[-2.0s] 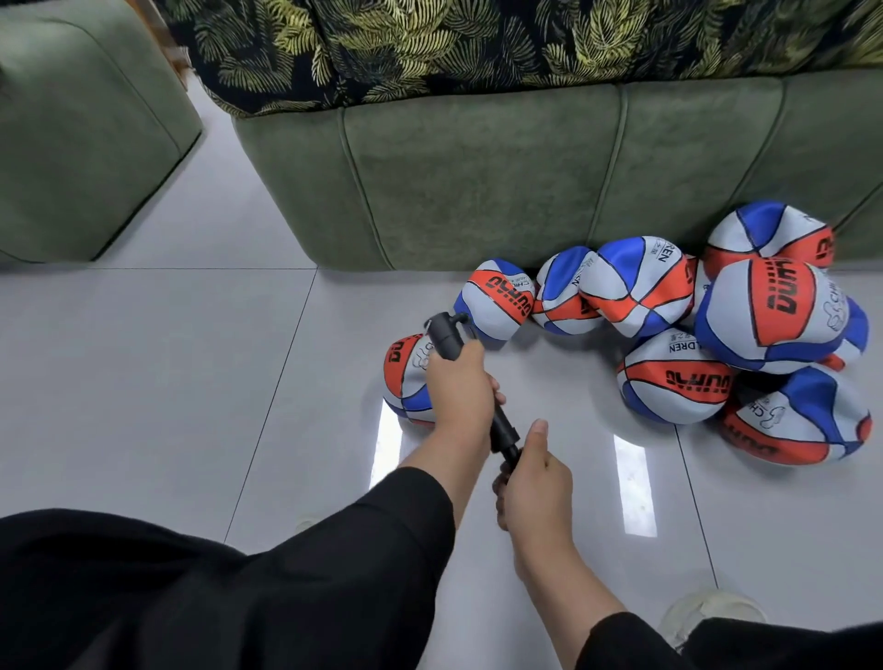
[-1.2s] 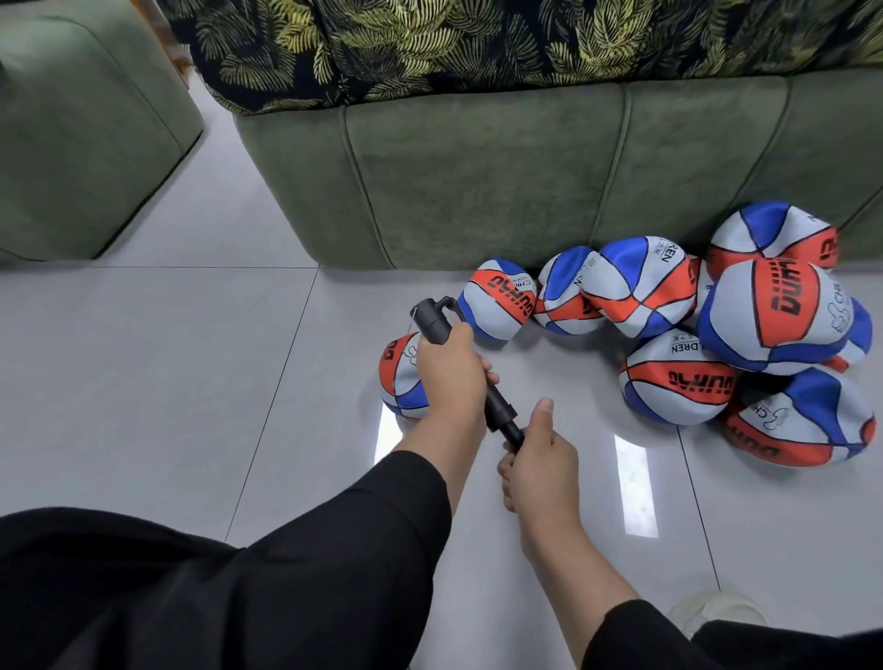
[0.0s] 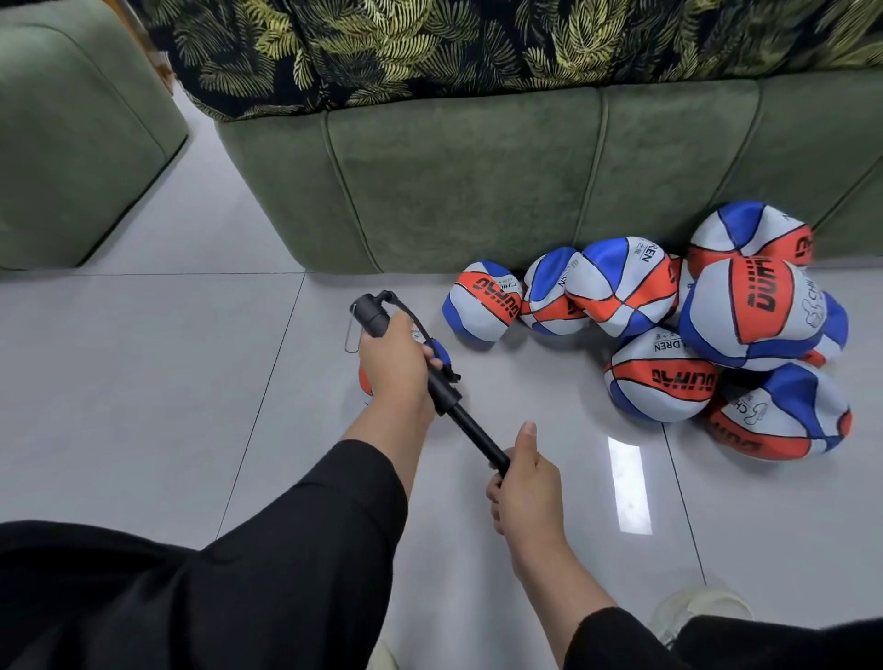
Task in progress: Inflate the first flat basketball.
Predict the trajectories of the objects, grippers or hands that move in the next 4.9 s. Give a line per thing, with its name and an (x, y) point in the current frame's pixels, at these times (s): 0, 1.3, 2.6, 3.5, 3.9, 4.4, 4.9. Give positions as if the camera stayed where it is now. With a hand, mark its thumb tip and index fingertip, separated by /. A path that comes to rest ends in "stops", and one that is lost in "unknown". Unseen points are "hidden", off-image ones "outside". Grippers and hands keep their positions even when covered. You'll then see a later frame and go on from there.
black hand pump: (435, 385) (454, 390) (455, 390) (464, 401) (470, 398) (451, 401) (447, 385)
left hand: (409, 327)/(410, 327) (439, 344)/(442, 348) (450, 349)/(452, 346) (448, 347)/(449, 346) (461, 354)/(462, 354) (427, 343)/(429, 348) (439, 346)/(443, 349)
right hand: (530, 425)/(496, 473) (527, 411)/(497, 462) (524, 408)/(484, 454) (539, 427)/(491, 462) (537, 420)/(491, 454) (540, 430)/(495, 462) (518, 395)/(490, 444)

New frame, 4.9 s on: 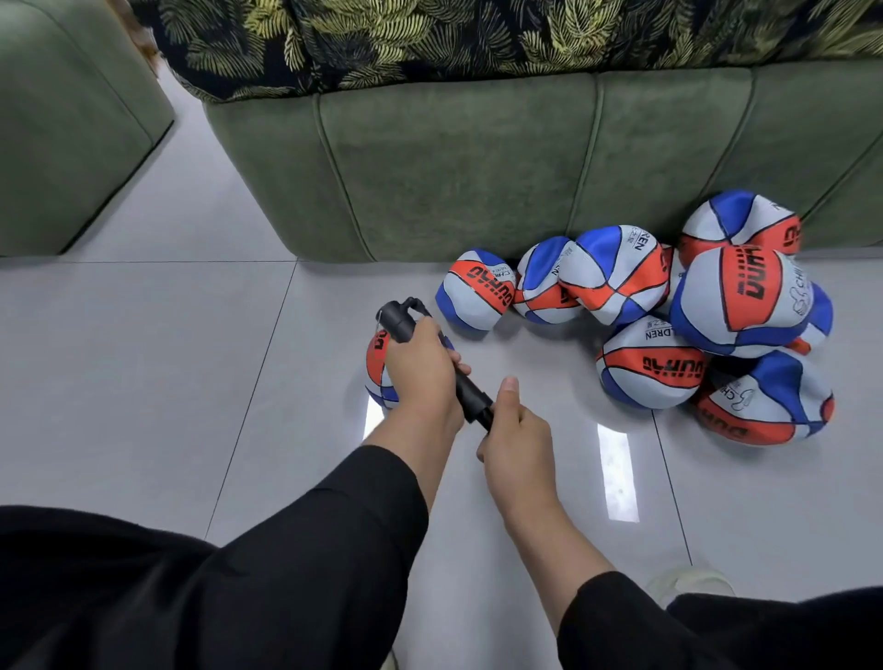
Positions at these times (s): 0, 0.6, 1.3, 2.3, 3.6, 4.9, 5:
left hand: (434, 331)/(437, 334) (440, 334)/(440, 331) (424, 340)/(429, 339) (433, 329)/(435, 330) (403, 318)/(405, 322) (423, 324)/(425, 328) (434, 327)/(439, 331)
right hand: (512, 380)/(484, 429) (524, 377)/(492, 422) (512, 386)/(482, 437) (509, 378)/(474, 429) (534, 419)/(493, 443) (530, 393)/(486, 415) (526, 388)/(482, 410)

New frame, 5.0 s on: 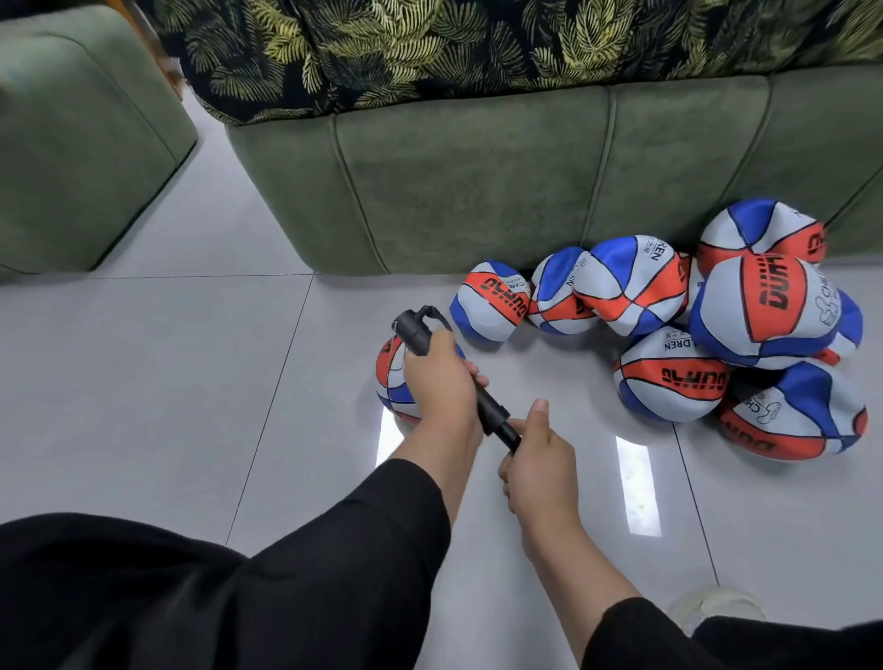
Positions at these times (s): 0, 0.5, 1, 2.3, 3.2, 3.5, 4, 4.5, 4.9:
black hand pump: (459, 384) (456, 389) (472, 387) (464, 394) (533, 363) (534, 364) (521, 355) (519, 352) (512, 371)
red, white and blue basketball: (419, 376) (419, 376) (419, 376) (419, 376) (462, 371) (478, 364) (465, 358) (463, 357) (423, 381)
left hand: (450, 341)/(455, 345) (419, 325)/(421, 332) (455, 345)/(458, 347) (450, 356)/(455, 355) (474, 383)/(435, 330) (498, 388)/(463, 339) (476, 396)/(445, 345) (481, 391)/(445, 341) (500, 329)/(508, 359)
right hand: (543, 402)/(499, 425) (560, 422)/(518, 444) (548, 407)/(505, 428) (528, 404)/(491, 441) (528, 384)/(532, 384) (526, 375)/(527, 375) (510, 366)/(512, 370) (507, 362)/(511, 367) (516, 376)/(512, 398)

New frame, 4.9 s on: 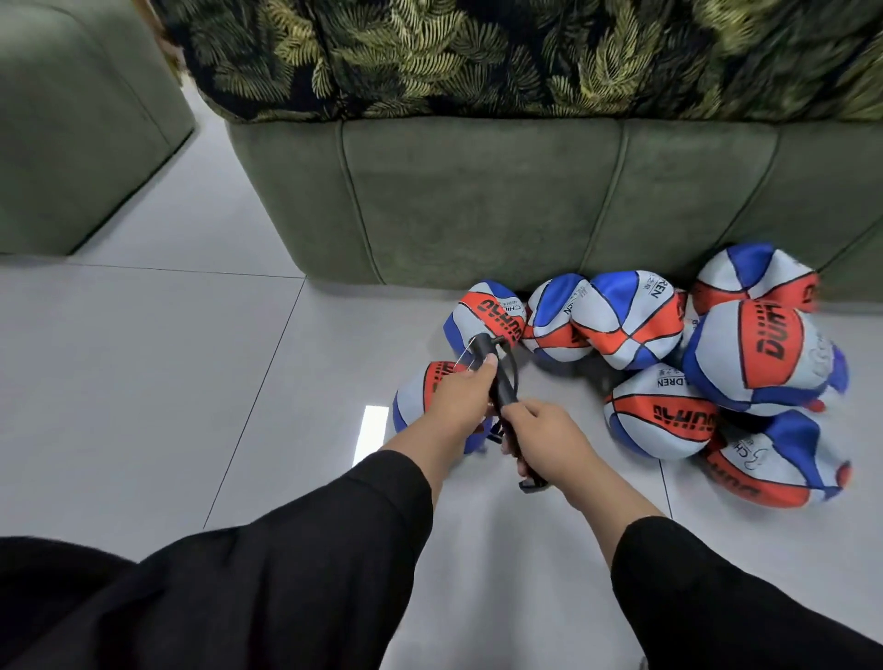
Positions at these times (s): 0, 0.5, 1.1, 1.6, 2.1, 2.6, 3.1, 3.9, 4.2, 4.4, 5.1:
black hand pump: (506, 403) (469, 389) (458, 391) (446, 387) (465, 384) (456, 385) (456, 381) (529, 391) (509, 386) (474, 381) (440, 374)
red, white and blue basketball: (440, 409) (440, 409) (440, 409) (440, 409) (440, 409) (440, 409) (440, 409) (449, 401) (412, 388) (403, 384) (387, 378)
left hand: (496, 358)/(502, 389) (463, 337)/(472, 362) (458, 361)/(462, 370) (413, 336)/(420, 349) (463, 353)/(466, 359) (426, 338)/(434, 349) (455, 352)/(459, 363) (471, 430)/(466, 382) (429, 401)/(386, 367) (413, 396)/(406, 357) (416, 426)/(396, 351)
right hand: (510, 409)/(505, 432) (537, 410)/(512, 450) (530, 402)/(516, 408) (553, 423)/(536, 433) (537, 403)/(511, 426) (554, 419)/(536, 424) (502, 400)/(490, 407) (506, 408)/(517, 411) (486, 397)/(491, 401) (450, 391)/(458, 397) (409, 389)/(419, 398)

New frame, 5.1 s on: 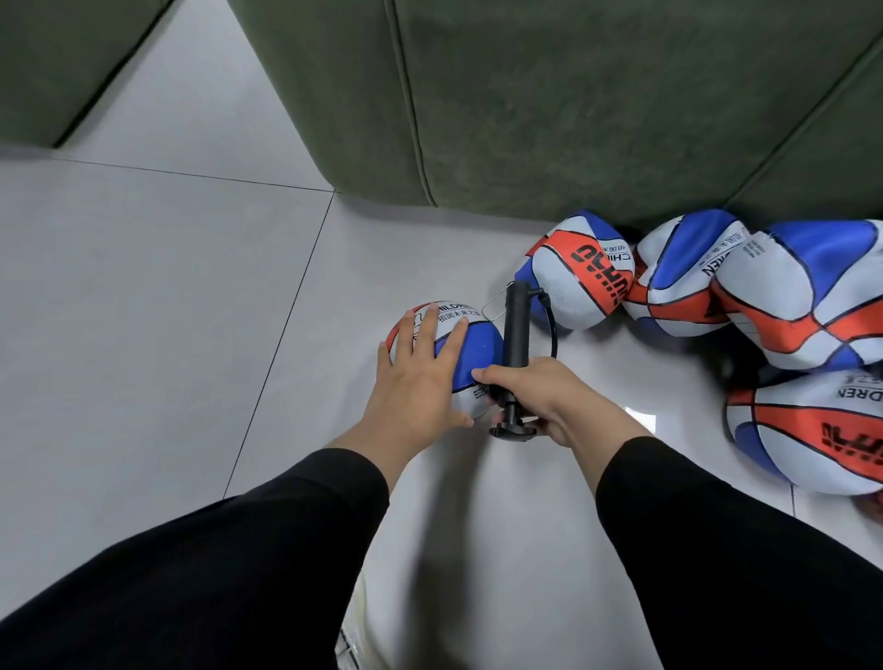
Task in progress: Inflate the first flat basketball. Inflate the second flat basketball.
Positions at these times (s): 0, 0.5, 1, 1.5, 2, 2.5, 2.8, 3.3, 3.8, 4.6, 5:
black hand pump: (516, 356) (537, 360) (577, 348) (564, 329) (544, 326) (589, 324) (673, 334) (712, 340) (777, 241) hidden hidden
red, white and blue basketball: (444, 361) (442, 360) (406, 310) (395, 236) (389, 230) (400, 249) stops
red, white and blue basketball: (577, 271) (577, 271) (577, 271) (577, 271) (577, 271) (577, 271) (584, 271) (564, 274) (542, 227) outside (829, 119)
left hand: (475, 416)/(455, 314) (473, 405)/(450, 311) (421, 283)/(378, 246) (418, 269)/(381, 206) (403, 237)/(365, 181) (497, 237)/(490, 211) (602, 277)/(550, 213) (584, 287)/(537, 250) (552, 193)/(508, 203) unknown
right hand: (472, 375)/(485, 385) (495, 377)/(502, 385) (523, 360)/(528, 372) (512, 337)/(518, 347) (494, 333)/(498, 344) (535, 330)/(543, 338) (613, 338)/(623, 347) (655, 336)/(649, 346) (668, 259)/(686, 257) unknown

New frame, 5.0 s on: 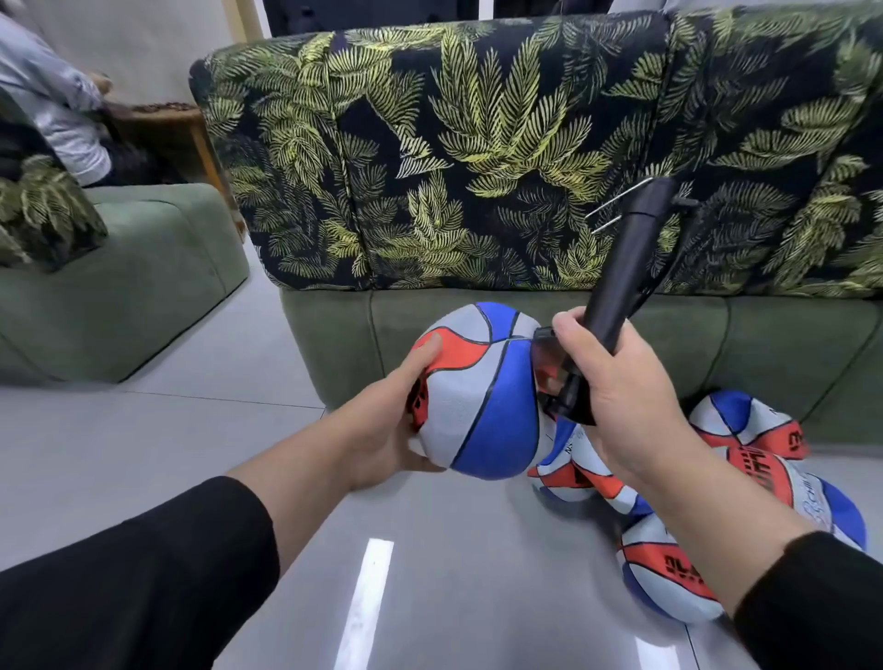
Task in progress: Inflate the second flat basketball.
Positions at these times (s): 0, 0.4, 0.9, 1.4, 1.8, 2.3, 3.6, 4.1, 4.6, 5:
black hand pump: (614, 296) (619, 287) (647, 281) (617, 292) (661, 264) (666, 264) (642, 265) (634, 270) (631, 280) (628, 285)
red, white and blue basketball: (483, 390) (462, 362) (464, 357) (467, 362) (445, 345) (455, 353) (457, 369) (465, 375) (487, 397) (488, 395)
left hand: (441, 337)/(467, 368) (426, 342)/(425, 344) (415, 345)/(443, 350) (402, 313)/(408, 334) (404, 332)/(405, 330) (383, 323)/(432, 338) (421, 356)/(433, 356) (416, 352)/(428, 379) (490, 431)/(409, 344) (502, 452)/(436, 324)
right hand: (555, 311)/(562, 324) (559, 297)/(556, 310) (586, 291)/(586, 304) (555, 304)/(557, 317) (594, 275)/(593, 289) (590, 275)/(590, 288) (567, 283)/(572, 293) (558, 288)/(561, 294) (560, 295)/(561, 308) (559, 292)/(556, 307)

